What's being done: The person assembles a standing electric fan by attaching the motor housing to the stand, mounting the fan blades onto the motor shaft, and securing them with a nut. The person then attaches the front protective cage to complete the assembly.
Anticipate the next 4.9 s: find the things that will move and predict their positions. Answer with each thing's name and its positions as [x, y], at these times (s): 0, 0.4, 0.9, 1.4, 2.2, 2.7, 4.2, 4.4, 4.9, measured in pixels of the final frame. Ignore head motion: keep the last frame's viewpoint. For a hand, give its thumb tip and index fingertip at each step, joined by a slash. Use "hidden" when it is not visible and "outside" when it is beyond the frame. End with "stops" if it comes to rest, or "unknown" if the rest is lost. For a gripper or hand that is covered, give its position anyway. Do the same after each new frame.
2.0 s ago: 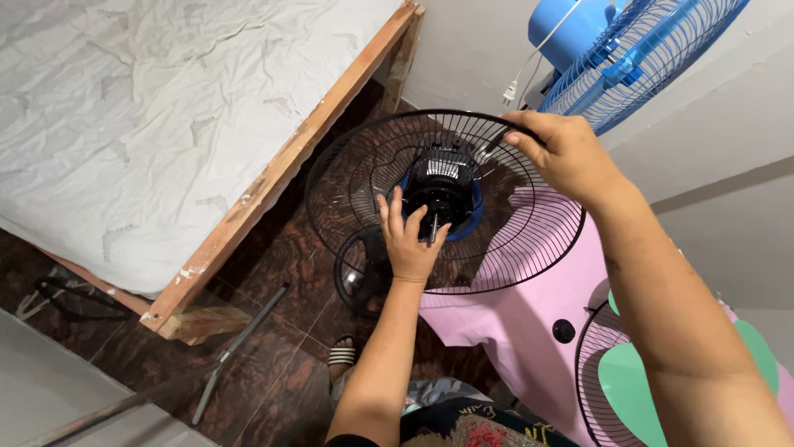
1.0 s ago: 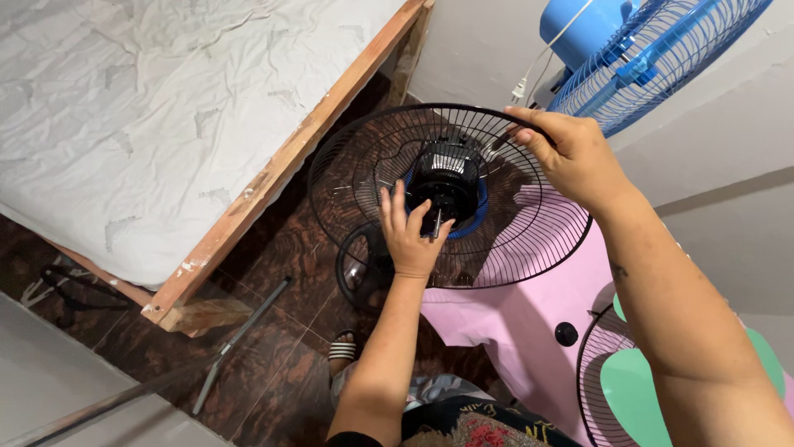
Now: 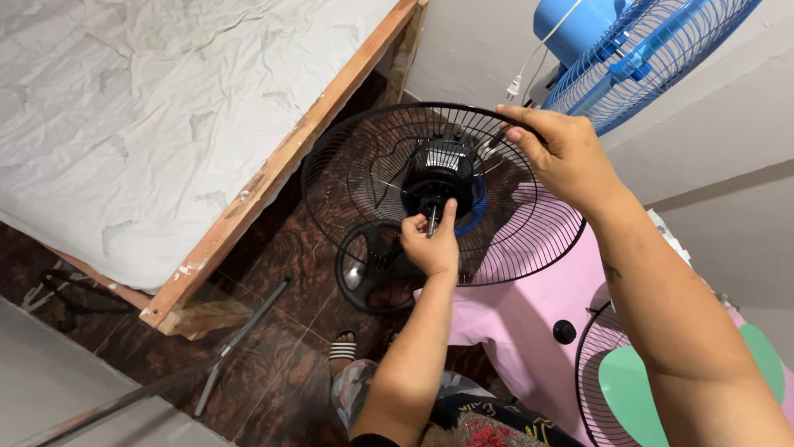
left hand: [453, 203]/[429, 218] [440, 198]/[438, 218] [448, 217]/[422, 196] [420, 217]/[444, 192] [448, 221]/[416, 203] [426, 221]/[441, 200] [413, 220]/[431, 198] [419, 224]/[423, 198] [441, 227]/[415, 211]

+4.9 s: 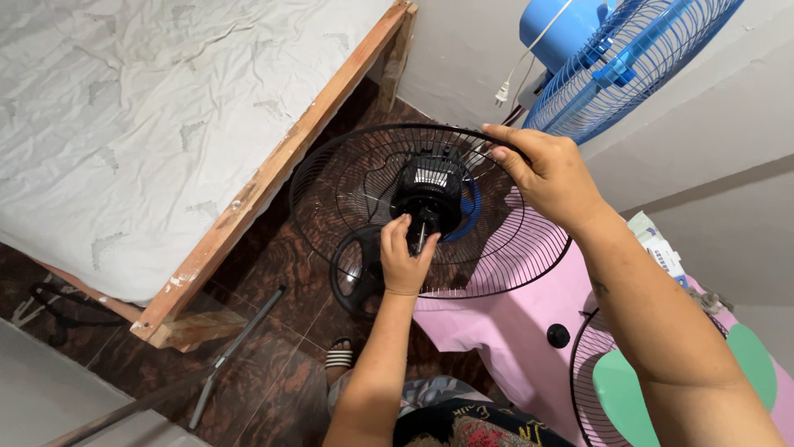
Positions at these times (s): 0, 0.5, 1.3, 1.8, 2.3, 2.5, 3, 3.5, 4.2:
left hand: [435, 233]/[409, 218] [416, 231]/[425, 214] [435, 228]/[412, 211] [432, 231]/[418, 212] [416, 233]/[437, 215] [439, 256]/[434, 224] [443, 231]/[419, 205] stops
right hand: [493, 151]/[486, 128] [496, 150]/[487, 127] [496, 149]/[488, 125] [495, 140]/[487, 119] [496, 141]/[491, 121] [496, 141]/[490, 119] [493, 145]/[489, 123] [494, 150]/[491, 126] [445, 226]/[445, 228]

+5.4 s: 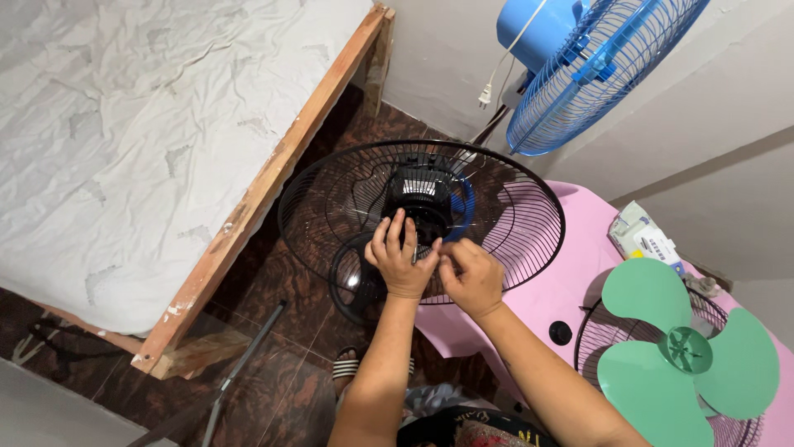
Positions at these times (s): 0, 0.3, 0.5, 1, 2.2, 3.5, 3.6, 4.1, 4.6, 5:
left hand: [437, 236]/[410, 216] [436, 239]/[409, 216] [425, 243]/[410, 216] [425, 242]/[407, 216] [427, 241]/[408, 218] [424, 243]/[410, 217] [427, 242]/[409, 218] [427, 242]/[406, 218] [430, 249]/[407, 222] [414, 261]/[399, 223]
right hand: [444, 254]/[441, 248] [436, 252]/[442, 251] [434, 256]/[436, 234] [433, 257]/[435, 236] [431, 250]/[446, 255] [431, 252]/[427, 223] [431, 250]/[428, 223] [434, 247]/[437, 230] [432, 230]/[435, 254] [433, 231]/[421, 251]

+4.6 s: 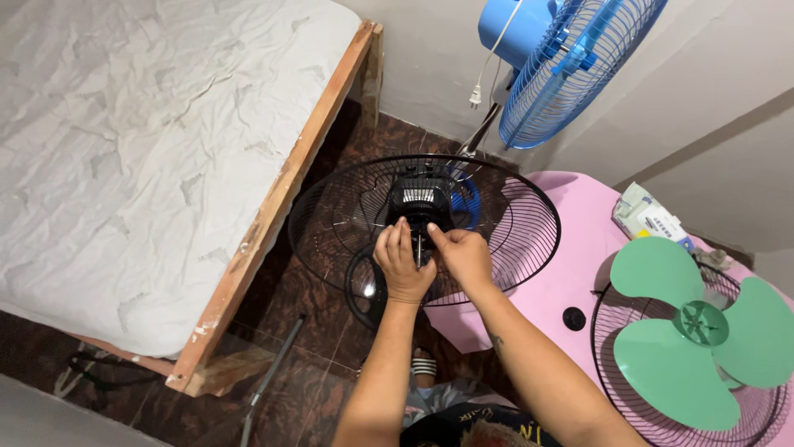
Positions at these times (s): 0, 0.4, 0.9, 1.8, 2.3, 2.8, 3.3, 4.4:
left hand: [432, 246]/[405, 223] [417, 259]/[398, 224] [391, 246]/[387, 242] [411, 231]/[410, 251] [418, 229]/[406, 246] [426, 235]/[402, 238] [399, 231]/[399, 242] [418, 232]/[410, 246]
right hand: [431, 227]/[437, 250] [434, 229]/[424, 250] [435, 235]/[424, 252] [430, 229]/[427, 253] [437, 233]/[430, 251] [434, 246]/[402, 248] [435, 236]/[420, 252] [438, 239]/[430, 253]

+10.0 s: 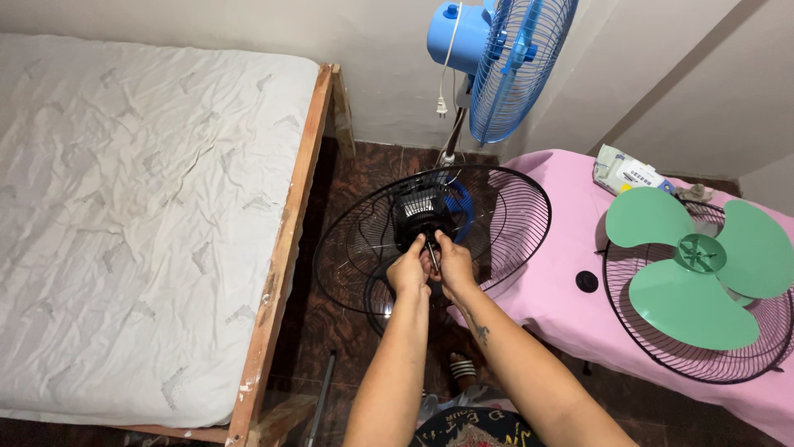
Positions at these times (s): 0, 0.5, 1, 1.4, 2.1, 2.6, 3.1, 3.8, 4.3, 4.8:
left hand: [421, 234]/[424, 249] [421, 236]/[425, 247] [420, 240]/[428, 249] [403, 267]/[397, 258] [386, 228]/[338, 212] [424, 227]/[370, 186] [412, 223]/[378, 195] [418, 210]/[393, 188] [421, 200]/[403, 187] [422, 200]/[412, 187]
right hand: [439, 232]/[428, 252] [439, 232]/[432, 251] [439, 231]/[435, 254] [445, 240]/[434, 253] [462, 207]/[503, 146] [451, 221]/[500, 162] [451, 215]/[503, 173] [456, 209]/[516, 167] [457, 207]/[519, 167] [456, 210]/[525, 168]

